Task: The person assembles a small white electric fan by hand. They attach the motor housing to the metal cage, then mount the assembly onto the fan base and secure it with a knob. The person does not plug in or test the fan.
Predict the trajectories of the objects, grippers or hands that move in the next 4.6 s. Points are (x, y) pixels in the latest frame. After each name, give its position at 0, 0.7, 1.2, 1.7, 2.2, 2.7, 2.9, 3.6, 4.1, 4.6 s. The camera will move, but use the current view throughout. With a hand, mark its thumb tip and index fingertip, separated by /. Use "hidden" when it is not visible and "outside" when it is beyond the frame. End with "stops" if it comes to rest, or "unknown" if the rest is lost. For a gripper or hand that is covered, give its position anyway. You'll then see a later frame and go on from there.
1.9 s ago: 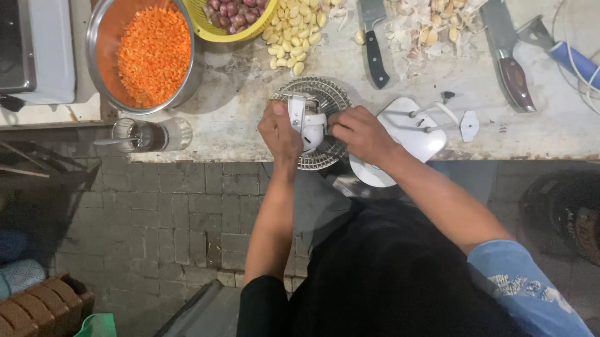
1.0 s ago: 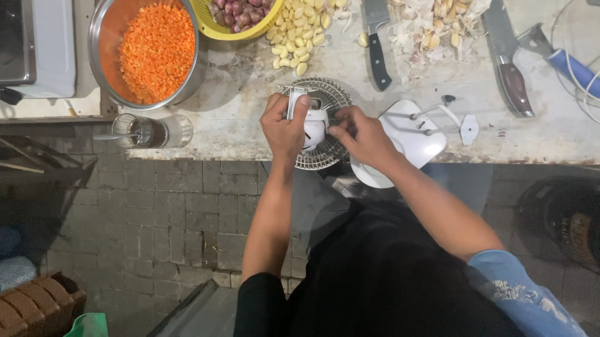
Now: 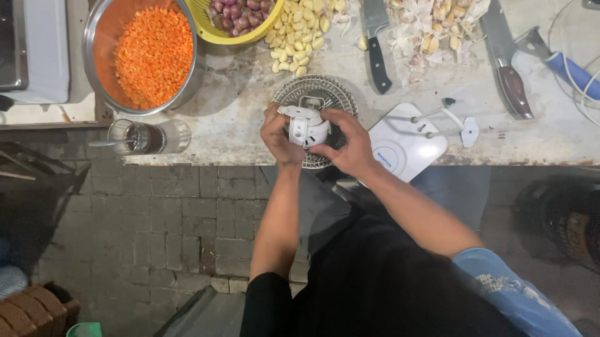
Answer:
left hand: (282, 130)/(302, 132) (302, 175)/(304, 152) (306, 196)/(305, 161) (329, 186)/(309, 163) (328, 185)/(309, 163) (331, 182)/(307, 163) (331, 182)/(307, 162) (315, 164)/(296, 158) (314, 160)/(298, 158) (313, 154)/(301, 153)
right hand: (309, 148)/(323, 115) (336, 145)/(339, 122) (337, 133)/(339, 125) (333, 128)/(339, 121) (339, 135)/(339, 120) (340, 120)/(342, 114) (336, 128)/(342, 123) (335, 130)/(339, 113) (332, 139)/(333, 121) (330, 126)/(337, 126)

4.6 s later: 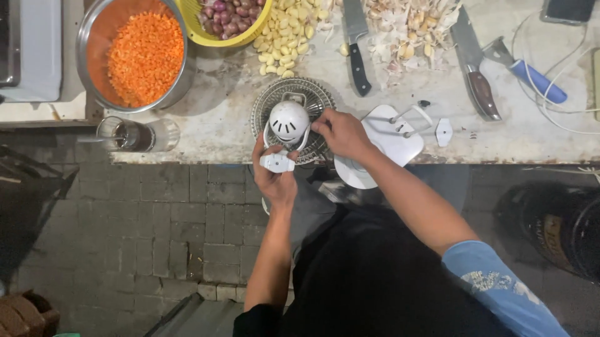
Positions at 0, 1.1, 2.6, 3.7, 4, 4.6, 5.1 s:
left hand: (297, 150)/(285, 148) (293, 153)/(282, 151) (289, 149)/(277, 147) (287, 154)/(276, 151) (287, 153)/(276, 148) (288, 156)/(279, 154) (289, 160)/(283, 157)
right hand: (314, 125)/(321, 125) (314, 127)/(321, 125) (314, 128)/(323, 133) (318, 136)/(319, 124) (318, 129)/(327, 133) (316, 135)/(320, 126) (319, 125)/(328, 137)

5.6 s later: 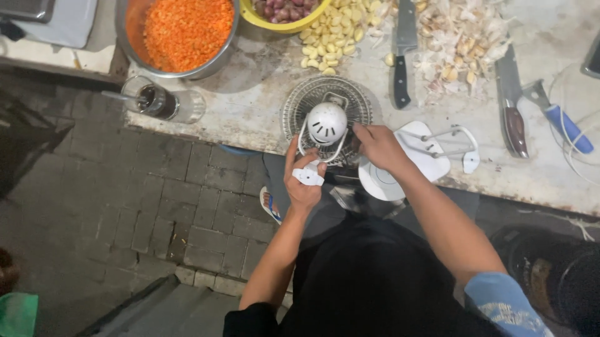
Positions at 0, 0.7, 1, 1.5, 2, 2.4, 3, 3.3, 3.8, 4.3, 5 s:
small white fan head with wire cage and bracket: (327, 122) (325, 123) (327, 122) (328, 121) (327, 119) (333, 115) (343, 107) (351, 105) (349, 103) (366, 95) (352, 101)
small black screw knob: (353, 128) (360, 128) (358, 126) (355, 127) (355, 133) (353, 138) (363, 134) (359, 135) (367, 126) (355, 131) (350, 132)
left hand: (324, 162)/(319, 157) (318, 176)/(320, 167) (292, 137)/(289, 124) (300, 124)/(305, 115) (356, 166)/(341, 153) (346, 146)/(340, 154) (347, 145)/(342, 148) (351, 140)/(348, 143) (347, 139)/(341, 140) (363, 124)/(343, 78) (342, 143)/(348, 88)
right hand: (357, 125)/(357, 146) (357, 133)/(358, 118) (358, 131)/(357, 118) (358, 132)/(356, 119) (355, 136)/(356, 126) (352, 142)/(354, 133) (365, 132)/(363, 128) (362, 135)/(362, 130) (370, 125)/(370, 130) (354, 132)/(360, 135) (345, 133)/(358, 132)

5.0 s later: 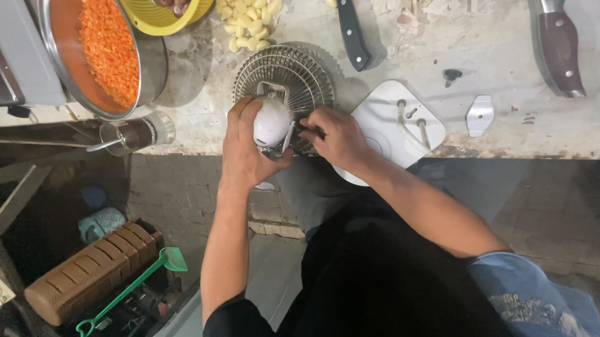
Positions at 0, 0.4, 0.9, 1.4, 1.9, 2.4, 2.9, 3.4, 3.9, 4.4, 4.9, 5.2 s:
small white fan head with wire cage and bracket: (279, 105) (276, 108) (270, 119) (263, 124) stops
small black screw knob: (301, 130) (302, 127) (299, 127) (299, 124) (303, 123) (299, 120) (305, 116) (301, 125) (299, 126) (297, 126) (300, 131) (300, 120)
left hand: (290, 149)/(261, 100) (291, 146)/(259, 103) (289, 148)/(258, 106) (285, 150)/(255, 110) (285, 147)/(256, 107) (286, 149)/(255, 106) (288, 148)/(257, 107) (290, 140)/(255, 108) (289, 137)/(259, 107) stops
right hand: (296, 132)/(309, 128) (304, 128)/(314, 126) (300, 130)/(310, 128) (299, 131)/(307, 116) (302, 119)/(312, 136) (300, 117)/(314, 120) (308, 113)/(314, 128) (306, 134)/(307, 117) (299, 130)/(305, 126) (300, 119)/(305, 135) (303, 142)/(301, 123) (297, 114)/(307, 116)

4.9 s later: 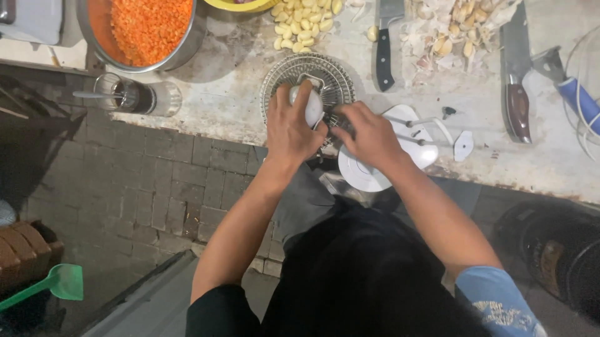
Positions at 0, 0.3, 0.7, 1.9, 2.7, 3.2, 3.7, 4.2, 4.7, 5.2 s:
right hand: (332, 130)/(337, 111) (329, 108)/(333, 113) (324, 108)/(337, 117) (332, 128)/(333, 112) (328, 127)/(331, 112) (333, 107)/(336, 117) (328, 118)/(329, 113) (330, 115)/(330, 121) (328, 114)/(331, 115) (329, 126)/(330, 113)

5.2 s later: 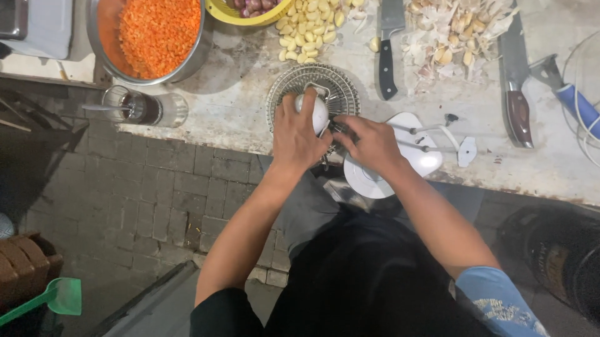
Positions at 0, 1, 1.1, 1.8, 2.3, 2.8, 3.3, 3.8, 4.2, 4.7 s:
small white fan head with wire cage and bracket: (313, 112) (313, 111) (312, 111) (312, 112) (311, 114) (313, 120) (302, 127) (303, 126) (302, 124) (301, 120)
left hand: (322, 131)/(313, 91) (323, 132)/(312, 91) (323, 131)/(313, 90) (324, 132)/(312, 91) (323, 135)/(311, 90) (304, 138)/(325, 98) (315, 139)/(302, 106) (313, 144)/(297, 105) (281, 145)/(277, 112) (283, 135)/(277, 127)
right hand: (336, 134)/(336, 121) (333, 127)/(338, 124) (333, 125)/(337, 124) (335, 128)/(335, 118) (334, 124)/(335, 130) (306, 187)/(316, 173) (318, 161)/(306, 182) (328, 170)/(329, 179) (336, 167)/(336, 173) (319, 160)/(334, 113)

